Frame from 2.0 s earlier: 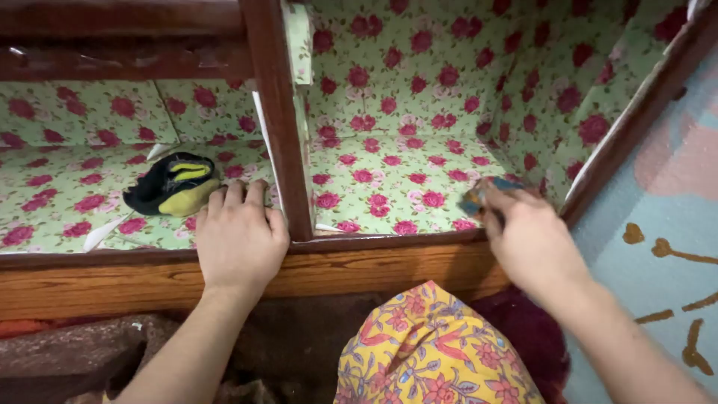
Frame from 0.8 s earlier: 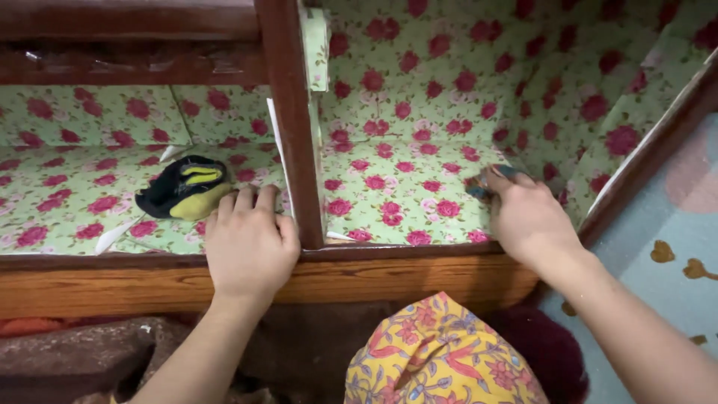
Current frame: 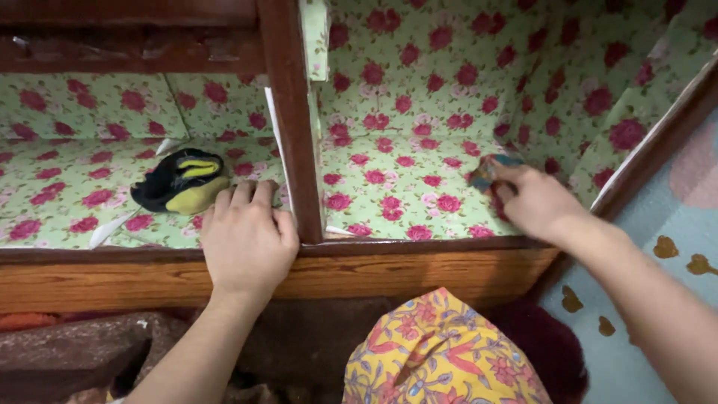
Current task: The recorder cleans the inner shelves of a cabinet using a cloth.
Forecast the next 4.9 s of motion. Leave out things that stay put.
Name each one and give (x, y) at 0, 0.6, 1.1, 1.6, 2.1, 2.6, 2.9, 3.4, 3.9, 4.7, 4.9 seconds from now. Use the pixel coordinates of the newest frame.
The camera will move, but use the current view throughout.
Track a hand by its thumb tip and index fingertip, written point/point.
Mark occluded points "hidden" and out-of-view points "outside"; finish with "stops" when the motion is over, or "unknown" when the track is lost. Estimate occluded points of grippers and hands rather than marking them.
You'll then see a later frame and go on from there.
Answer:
teal and orange cloth: (494, 174) (448, 179) (469, 144) (477, 146) (471, 153) (449, 151) (460, 172) (393, 161) (396, 150) (338, 169) (338, 160)
right hand: (503, 193)/(486, 177) (451, 199)/(441, 177) (473, 158)/(480, 128) (480, 156)/(494, 131) (478, 162)/(503, 153) (458, 161)/(459, 146) (468, 184)/(468, 170) (399, 168)/(390, 164) (405, 157)/(399, 147) (351, 174)/(341, 156) (353, 171)/(348, 156)

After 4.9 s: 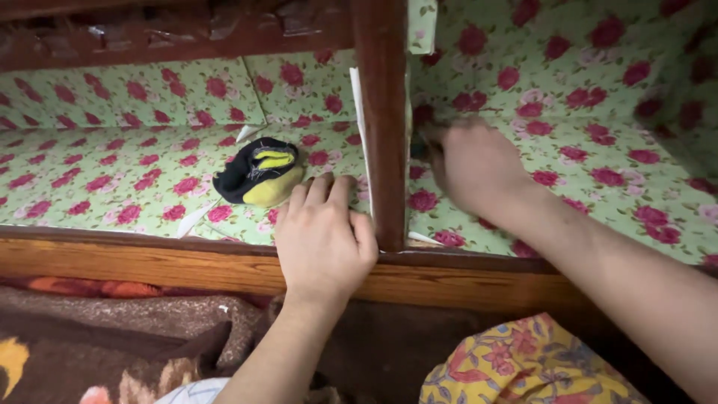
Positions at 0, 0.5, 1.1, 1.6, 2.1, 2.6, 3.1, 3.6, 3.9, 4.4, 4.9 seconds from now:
teal and orange cloth: (423, 144) (423, 153) (483, 164) (487, 194) (434, 194) (487, 185) (471, 204) (482, 232) (547, 196) (599, 234) (543, 225)
left hand: (353, 211)/(345, 186) (349, 212)/(342, 190) (377, 204)/(355, 159) (376, 168)/(354, 151) (364, 177)/(331, 151) (337, 178)/(328, 167) (343, 180)/(330, 176) (340, 181)/(329, 174) (345, 180)/(328, 174) (346, 177)/(328, 172) (344, 180)/(328, 166)
right hand: (439, 158)/(434, 140) (424, 165)/(416, 151) (495, 177)/(473, 170) (502, 215)/(493, 193) (433, 227)/(423, 202) (494, 205)/(478, 182) (486, 225)/(471, 205) (490, 262)/(472, 240) (561, 221)/(542, 192) (608, 263)/(584, 232) (545, 255)/(538, 220)

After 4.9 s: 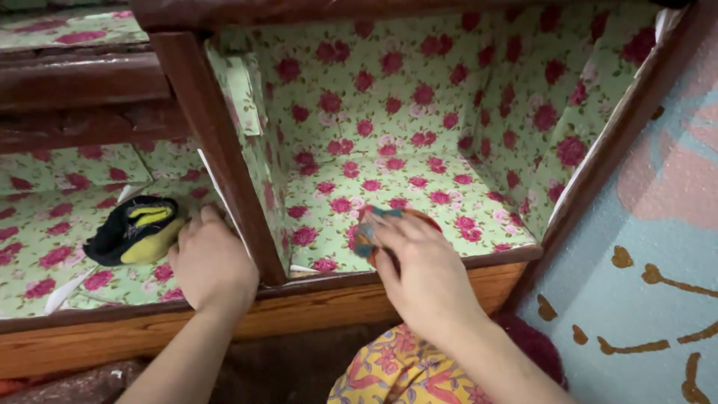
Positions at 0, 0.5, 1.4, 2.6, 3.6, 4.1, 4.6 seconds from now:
teal and orange cloth: (377, 231) (410, 219) (420, 231) (417, 205) (439, 179) (434, 168) (427, 186)
right hand: (382, 252)/(375, 229) (417, 231)/(409, 210) (426, 255)/(418, 227) (425, 222)/(421, 193) (441, 193)/(446, 165) (436, 181)/(445, 158) (437, 193)/(436, 179)

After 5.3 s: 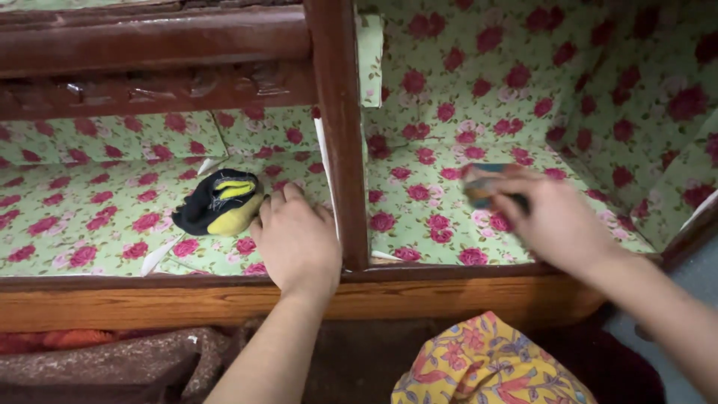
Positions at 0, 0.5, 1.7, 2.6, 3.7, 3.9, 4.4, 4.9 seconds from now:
teal and orange cloth: (489, 185) (455, 155) (429, 30) (458, 64) (540, 127) (553, 122) (653, 46) (576, 139)
right hand: (490, 201)/(480, 191) (472, 164)/(462, 161) (443, 50)/(447, 8) (454, 113)/(446, 96) (542, 152)/(541, 126) (552, 163)/(548, 131) (637, 116)/(634, 104) (595, 184)/(589, 169)

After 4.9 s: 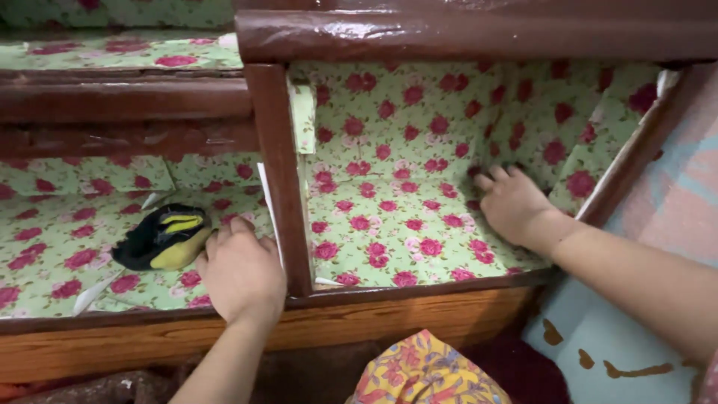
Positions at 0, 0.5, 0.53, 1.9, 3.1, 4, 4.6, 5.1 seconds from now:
teal and orange cloth: (485, 180) (516, 87) (520, 100) (556, 152) (433, 217) (341, 250) (345, 215) (340, 200)
left hand: (260, 238)/(244, 229) (268, 239)/(249, 227) (267, 239)/(249, 228) (272, 242)/(254, 235) (260, 246)/(243, 230) (285, 259)/(265, 228) (286, 285)/(259, 248) (281, 290)/(255, 250)
right hand: (500, 217)/(497, 204) (505, 147)/(498, 130) (505, 163)/(500, 147) (536, 205)/(545, 182) (442, 238)/(426, 223) (347, 277)/(352, 243) (331, 239)/(348, 196) (327, 234)/(342, 184)

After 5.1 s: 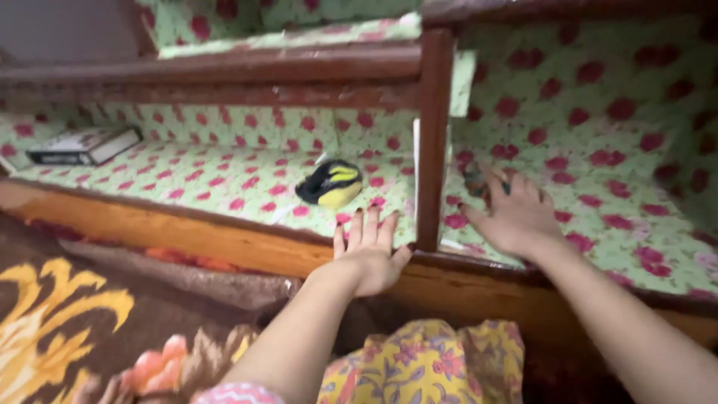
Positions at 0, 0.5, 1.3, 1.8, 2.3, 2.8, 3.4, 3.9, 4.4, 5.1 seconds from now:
teal and orange cloth: (480, 180) (475, 184) hidden hidden (553, 204) (519, 226) (516, 231) (515, 228) (481, 219) (504, 235)
black and yellow rolled socks: (330, 183) (330, 183) (330, 183) (330, 183) (330, 183) (330, 183) (361, 183) (390, 216) (593, 242) (621, 227)
right hand: (460, 210)/(485, 164) (460, 209)/(486, 167) (420, 274)/(410, 223) (484, 246)/(483, 245) (530, 208)/(568, 174) (505, 236)/(526, 210) (506, 242)/(523, 219) (500, 241)/(515, 219) (491, 265)/(512, 254) (484, 264)/(522, 231)

